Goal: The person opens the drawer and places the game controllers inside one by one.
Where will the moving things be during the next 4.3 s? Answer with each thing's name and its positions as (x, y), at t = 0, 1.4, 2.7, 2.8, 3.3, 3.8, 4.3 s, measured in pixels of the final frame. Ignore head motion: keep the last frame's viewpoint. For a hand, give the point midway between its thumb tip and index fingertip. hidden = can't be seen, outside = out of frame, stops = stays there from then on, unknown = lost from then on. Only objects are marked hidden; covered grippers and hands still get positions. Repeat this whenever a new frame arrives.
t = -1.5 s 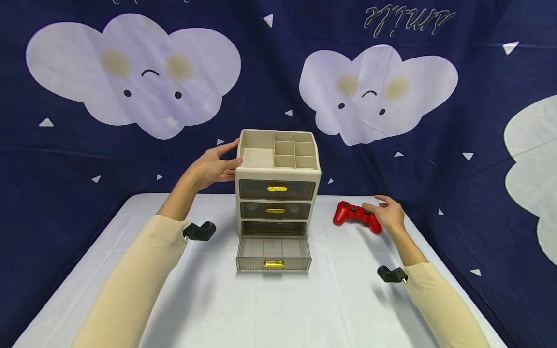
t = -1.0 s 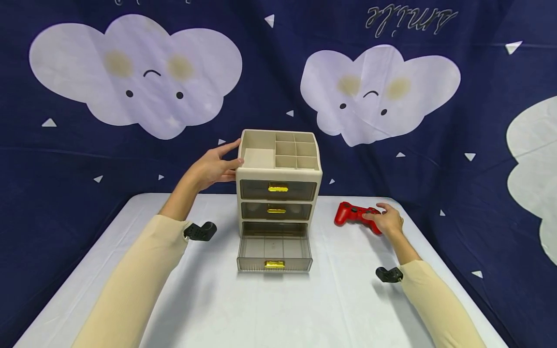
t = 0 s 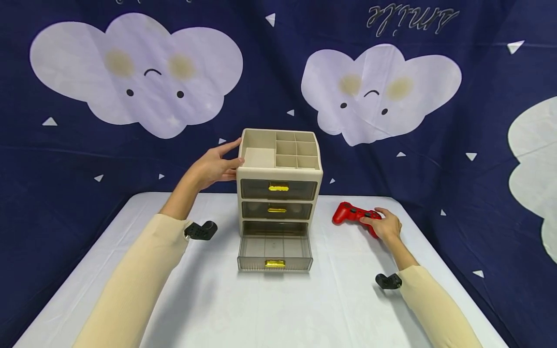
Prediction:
red game controller: (358, 216) (355, 218) (354, 216) (352, 218) (332, 226) (310, 229) (287, 229)
right hand: (370, 214) (365, 219) (362, 215) (360, 217) (339, 225) (317, 228) (293, 228)

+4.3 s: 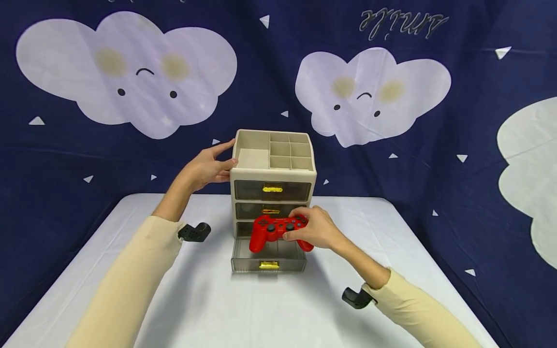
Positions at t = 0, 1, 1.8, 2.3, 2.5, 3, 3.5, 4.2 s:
red game controller: (281, 230) (269, 238) (268, 241) stops
right hand: (287, 229) (275, 237) stops

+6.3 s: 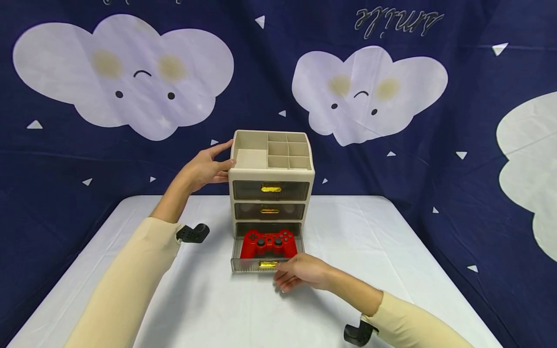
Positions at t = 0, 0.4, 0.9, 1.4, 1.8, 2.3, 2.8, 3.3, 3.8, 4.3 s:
red game controller: (269, 243) (269, 243) (269, 241) (269, 236) (269, 230) (269, 228) (267, 227) hidden hidden hidden
translucent drawer with gold handle: (268, 260) (268, 260) (268, 259) (268, 252) (269, 243) (269, 237) (269, 234) stops
right hand: (275, 275) (273, 273) (272, 268) (272, 260) (274, 248) (273, 241) (272, 237) (272, 234) stops

